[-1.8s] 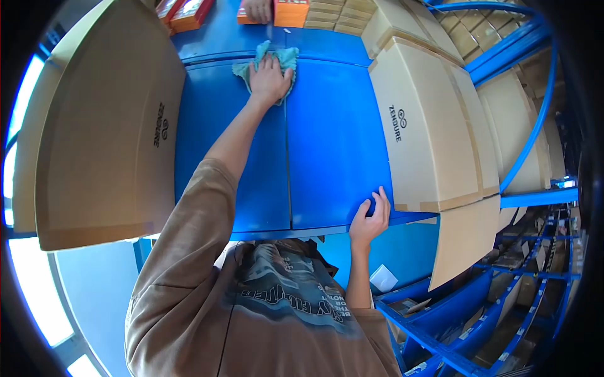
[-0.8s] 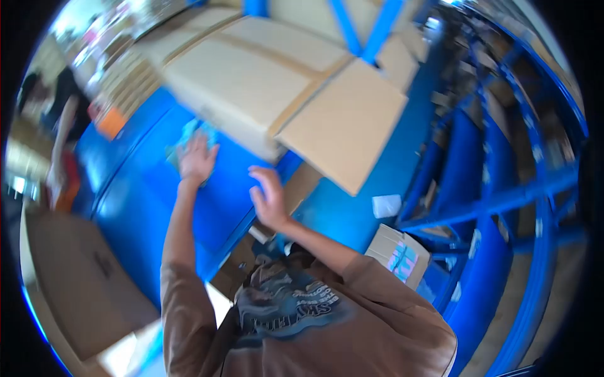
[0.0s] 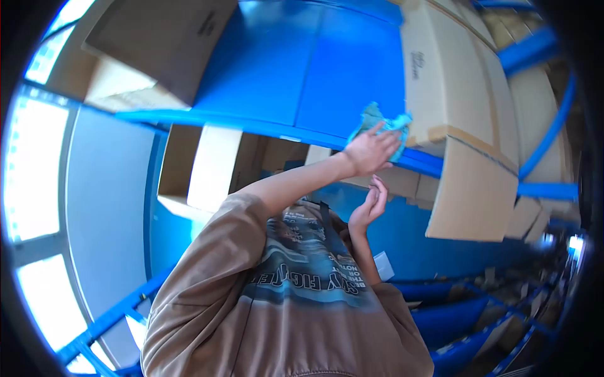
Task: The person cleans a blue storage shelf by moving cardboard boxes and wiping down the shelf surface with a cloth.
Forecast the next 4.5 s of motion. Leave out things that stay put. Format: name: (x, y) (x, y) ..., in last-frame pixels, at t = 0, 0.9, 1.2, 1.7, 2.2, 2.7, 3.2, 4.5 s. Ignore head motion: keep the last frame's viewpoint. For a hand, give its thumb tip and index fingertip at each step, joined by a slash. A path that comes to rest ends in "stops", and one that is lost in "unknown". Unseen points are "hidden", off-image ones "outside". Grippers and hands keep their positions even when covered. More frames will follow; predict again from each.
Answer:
teal cleaning cloth: (381, 130) (227, 114) (188, 121) (148, 123) (121, 118) (117, 121) (122, 122) (236, 136)
left hand: (391, 162)/(398, 138) (240, 129)/(235, 109) (202, 131)/(197, 115) (159, 123)/(153, 113) (120, 108)/(123, 106) (116, 109)/(119, 108) (120, 108)/(124, 105) (249, 131)/(240, 127)
right hand: (369, 188)/(369, 179) (302, 168)/(298, 167) (273, 158)/(269, 158) (264, 149)/(261, 149) (202, 130)/(199, 109) (188, 142)/(181, 114) (238, 148)/(232, 120) (366, 187)/(370, 166)

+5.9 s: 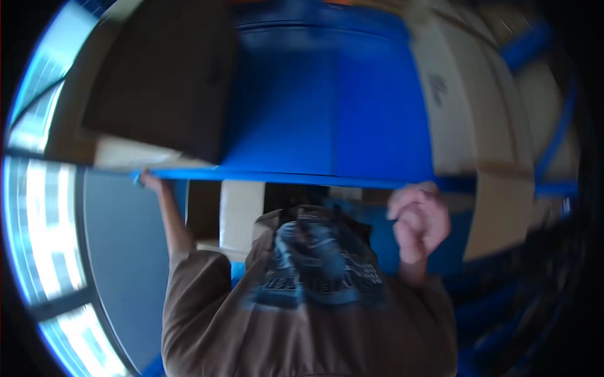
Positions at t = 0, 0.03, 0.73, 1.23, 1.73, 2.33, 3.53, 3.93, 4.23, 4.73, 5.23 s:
teal cleaning cloth: (138, 178) (138, 177) (141, 179) (168, 181) (319, 189) hidden (487, 197) (469, 195) (450, 193) (401, 188) (337, 171)
left hand: (157, 169)/(163, 164) (150, 168)/(155, 162) (142, 171)/(145, 164) (172, 170)/(171, 164) (315, 179)/(310, 174) (431, 208)/(432, 199) (339, 231)/(336, 228) (306, 237)/(307, 232) (261, 240)/(265, 235) (252, 262)/(256, 261) (257, 263)/(260, 264)
right hand: (399, 219)/(409, 200) (402, 235)/(415, 221) (365, 328)/(362, 317) (414, 261)/(421, 248) (436, 271)/(440, 263) (423, 230)/(437, 217) (487, 195)/(495, 200) (476, 183)/(482, 183) (483, 217)/(482, 200) (386, 192)/(390, 186) (323, 183)/(318, 179)

